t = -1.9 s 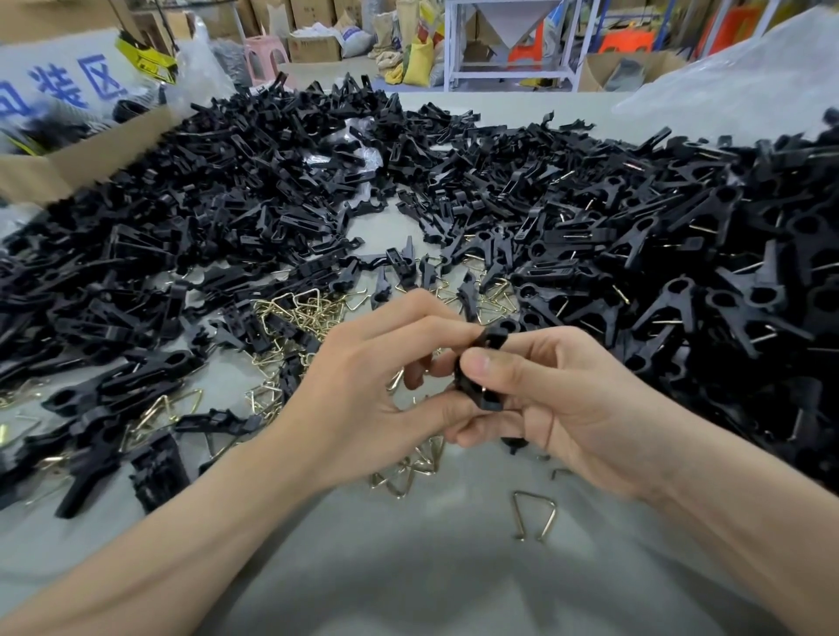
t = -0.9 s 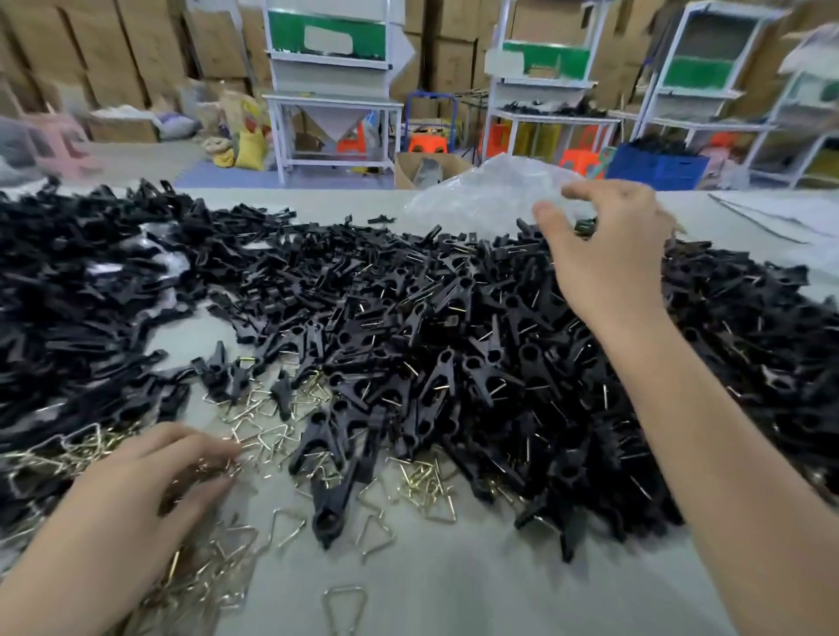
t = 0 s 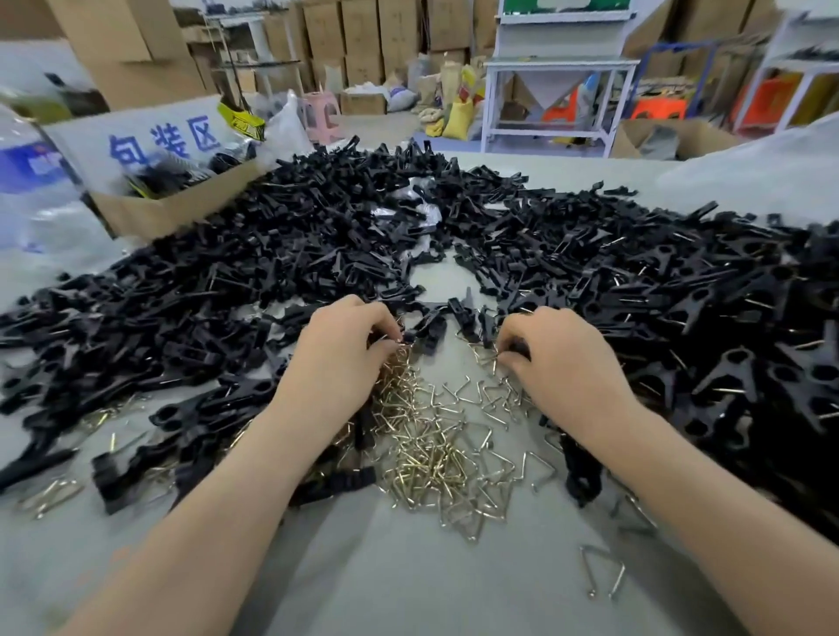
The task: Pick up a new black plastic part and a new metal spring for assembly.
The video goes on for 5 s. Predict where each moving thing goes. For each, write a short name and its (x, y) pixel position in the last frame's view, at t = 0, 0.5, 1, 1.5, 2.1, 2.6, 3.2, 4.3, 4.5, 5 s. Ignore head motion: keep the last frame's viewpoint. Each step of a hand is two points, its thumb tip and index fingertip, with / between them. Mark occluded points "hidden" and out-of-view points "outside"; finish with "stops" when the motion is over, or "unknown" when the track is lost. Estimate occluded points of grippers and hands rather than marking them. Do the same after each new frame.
black plastic clip half: hidden (423, 325) (485, 353) (510, 376) (533, 394) (533, 396) (533, 393) (535, 384) (503, 349) (494, 332)
black plastic clip half: hidden (494, 323) (529, 324) (549, 388) (553, 376) (550, 383) (556, 383) (540, 373) (499, 335) (488, 315)
left hand: (395, 340)/(399, 336) (413, 336)/(409, 335) (510, 364)/(520, 335) (530, 405)/(525, 374) (549, 402)/(556, 376) (550, 405)/(555, 384) (545, 406)/(549, 376) (551, 408)/(548, 373) (518, 364)/(503, 342) (495, 351)/(484, 322)
right hand: (497, 343)/(500, 340) (491, 330)/(499, 329) (523, 343)/(517, 288) (540, 400)/(547, 378) (575, 386)/(566, 393) (554, 393)/(557, 398) (571, 392)/(567, 394) (548, 390)/(534, 366) (571, 378)/(567, 343) (516, 489)/(515, 448)

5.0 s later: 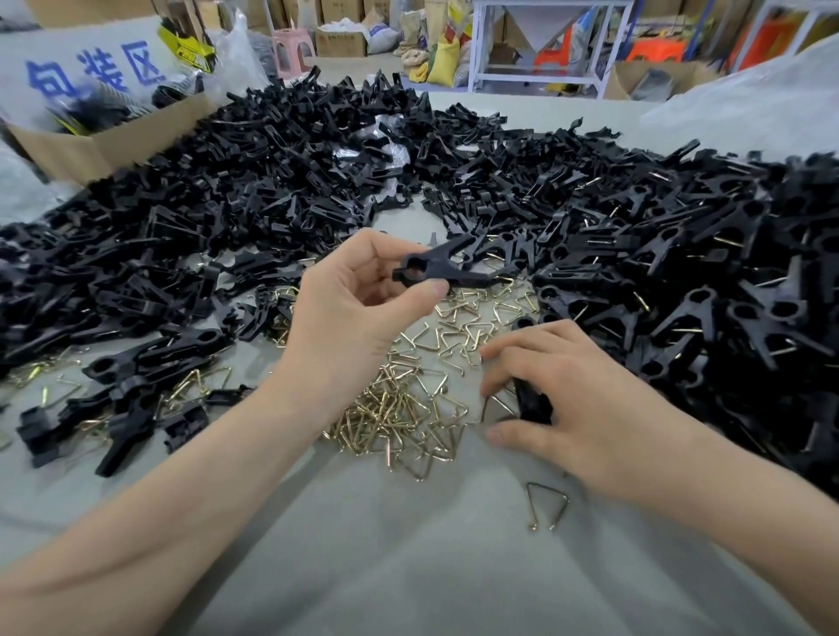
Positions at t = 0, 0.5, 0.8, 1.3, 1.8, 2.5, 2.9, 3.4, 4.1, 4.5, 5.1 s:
black plastic clip half: (446, 273) (495, 329) (510, 343) (511, 340) (516, 352) (505, 330) (504, 333) (504, 337) (515, 345) (522, 373) (513, 373)
black plastic clip half: (439, 254) (493, 308) (512, 323) (512, 321) (518, 332) (509, 309) (508, 311) (507, 316) (519, 323) (529, 347) (515, 347)
brass wire spring: (498, 405) (532, 305) (535, 332) (544, 338) (542, 345) (551, 323) (548, 324) (538, 324) (546, 334) (555, 364) hidden
left hand: (448, 293)/(435, 261) (496, 349)/(492, 309) (507, 370)/(507, 325) (511, 365)/(508, 322) (512, 378)/(509, 339) (490, 348)/(512, 315) (490, 352)/(506, 313) (492, 355)/(506, 325) (521, 376)/(520, 325) (536, 389)/(541, 341) (528, 373)/(530, 317)
right hand: (467, 432)/(468, 392) (532, 326)/(528, 339) (548, 355)/(570, 370) (556, 363)/(583, 371) (558, 369)/(603, 385) (572, 315)/(573, 359) (558, 325)/(567, 370) (555, 325)/(577, 369) (576, 333)/(514, 348) (581, 340)/(457, 359) (533, 355)/(484, 379)

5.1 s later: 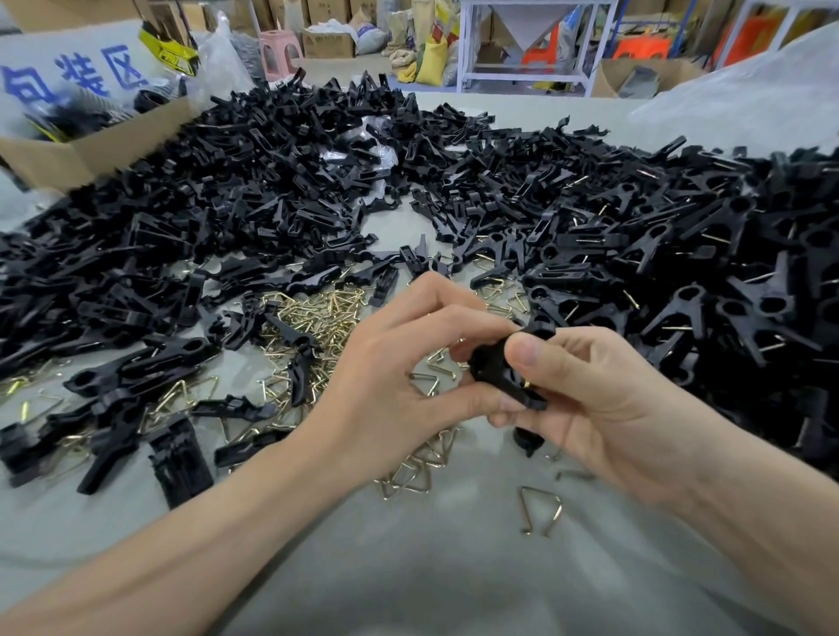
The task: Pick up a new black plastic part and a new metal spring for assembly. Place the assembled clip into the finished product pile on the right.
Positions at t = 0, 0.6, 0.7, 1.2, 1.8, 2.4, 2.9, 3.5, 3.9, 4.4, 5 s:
black plastic clip half: (503, 376) (503, 351) (534, 330) hidden hidden hidden hidden hidden hidden hidden hidden
black plastic clip half: (505, 350) (513, 323) (541, 289) hidden hidden hidden hidden hidden hidden hidden hidden
black plastic clip half: hidden hidden hidden hidden hidden (322, 294) (383, 242) (448, 323) (482, 336) (468, 327) (471, 333)
black plastic clip half: hidden hidden hidden hidden hidden hidden hidden (509, 326) (514, 328) (499, 328) (496, 340)
left hand: (519, 376)/(520, 319) (506, 358)/(524, 304) (488, 347)/(505, 283) (370, 318)/(384, 298) (323, 286)/(324, 251) (321, 301)/(332, 275) (371, 260)/(374, 240) (467, 328)/(470, 297) (483, 352)/(500, 291) (471, 334)/(487, 292) (478, 340)/(488, 299)
right hand: (522, 359)/(474, 383) (499, 344)/(461, 340) (530, 304)/(494, 290) (651, 215)/(698, 115) (468, 363)/(472, 373) (469, 372)/(474, 374) (499, 335)/(500, 272) (511, 328)/(507, 300) (512, 317)/(521, 317) (495, 340)/(510, 339) (488, 349)/(496, 348)

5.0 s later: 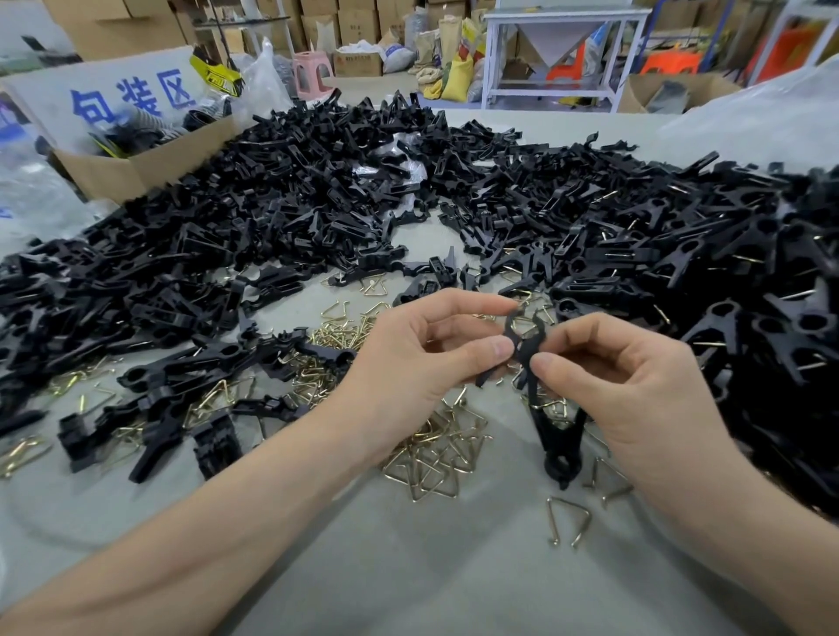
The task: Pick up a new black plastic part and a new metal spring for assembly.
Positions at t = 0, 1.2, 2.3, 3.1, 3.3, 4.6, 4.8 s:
black plastic clip half: (506, 344) (511, 347) (403, 238) (499, 303) (512, 320) stops
black plastic clip half: (531, 351) (532, 353) (412, 254) (503, 327) (517, 344) (517, 336) (521, 338)
brass wire spring: hidden hidden hidden (567, 309) (561, 329) (565, 311) (567, 312)
left hand: (514, 351)/(524, 311) (522, 352)/(529, 319) (411, 262)/(406, 246) (498, 342)/(505, 296) (515, 357)/(521, 315) stops
right hand: (522, 361)/(531, 359) (526, 364)/(535, 366) (543, 347)/(514, 333) (580, 303)/(559, 295) (558, 324)/(556, 329) (583, 325)/(567, 321) (581, 325)/(572, 325)

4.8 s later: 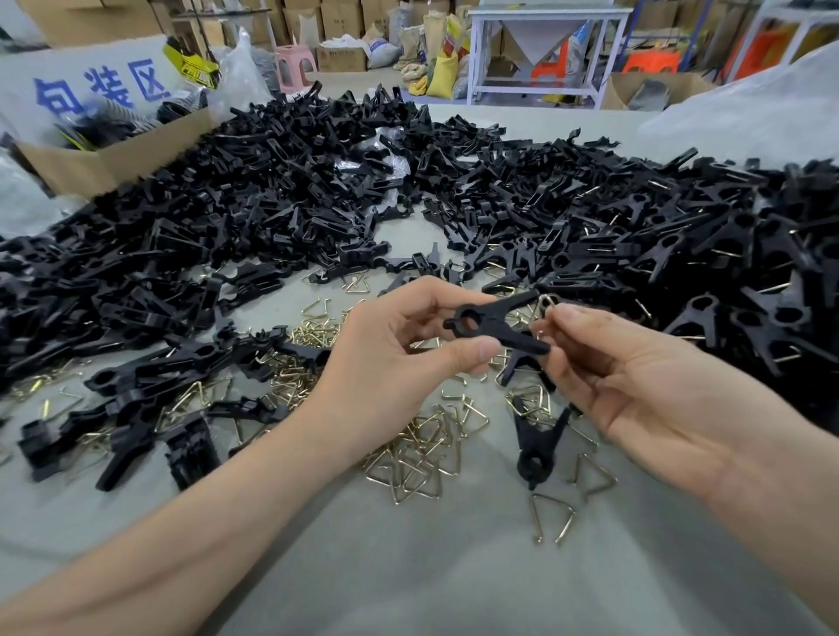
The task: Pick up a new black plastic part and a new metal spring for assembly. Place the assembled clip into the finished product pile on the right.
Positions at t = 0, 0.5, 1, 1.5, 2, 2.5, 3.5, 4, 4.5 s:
black plastic clip half: (494, 308) (495, 296) (499, 301) (506, 314) (504, 326) (506, 339) (527, 320) hidden hidden
black plastic clip half: (501, 332) (497, 318) (500, 327) (509, 348) (508, 358) (513, 371) (524, 355) hidden hidden
brass wire spring: (547, 306) (542, 307) (528, 312) (522, 319) (516, 329) (518, 344) hidden hidden hidden
left hand: (501, 349)/(499, 306) (487, 336)/(502, 298) (494, 348)/(513, 298) (519, 367)/(528, 314) (532, 374)/(520, 313) (522, 369)/(513, 326) (541, 365)/(527, 277) (354, 249)/(354, 184) (413, 294)/(414, 295)
right hand: (560, 318)/(552, 318) (558, 316)/(541, 313) (549, 327)/(534, 325) (526, 334)/(475, 334) (535, 326)/(460, 344) (532, 350)/(465, 359) (542, 351)/(487, 331) (704, 239)/(717, 159) (489, 386)/(476, 353)

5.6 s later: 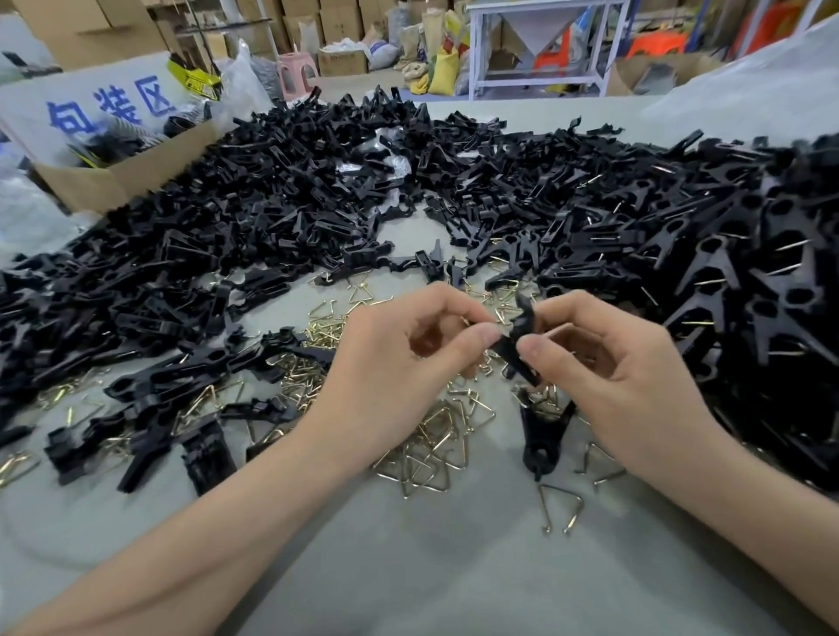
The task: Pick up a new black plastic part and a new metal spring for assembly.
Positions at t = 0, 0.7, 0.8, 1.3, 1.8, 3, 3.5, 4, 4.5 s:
black plastic clip half: (505, 349) (485, 323) (486, 324) (495, 331) (495, 348) (447, 277) (459, 282) (502, 321) (506, 319)
black plastic clip half: (526, 328) (519, 309) (518, 311) (519, 321) (511, 331) (439, 260) (452, 263) (497, 298) (504, 295)
brass wire spring: hidden hidden hidden hidden hidden hidden (496, 364) (547, 303) (538, 301)
left hand: (499, 327)/(502, 326) (498, 334)/(498, 332) (502, 334)/(505, 337) (511, 340)/(517, 337) (520, 354)/(519, 357) (452, 300)/(436, 273) (469, 302)/(444, 266) (508, 343)/(480, 308) (517, 349)/(496, 305)
right hand: (511, 339)/(512, 335) (537, 329)/(510, 316) (536, 331)/(509, 317) (528, 334)/(504, 310) (521, 347)/(494, 327) (510, 361)/(491, 324) (496, 366)/(493, 372) (556, 303)/(530, 317) (554, 312)/(528, 320)

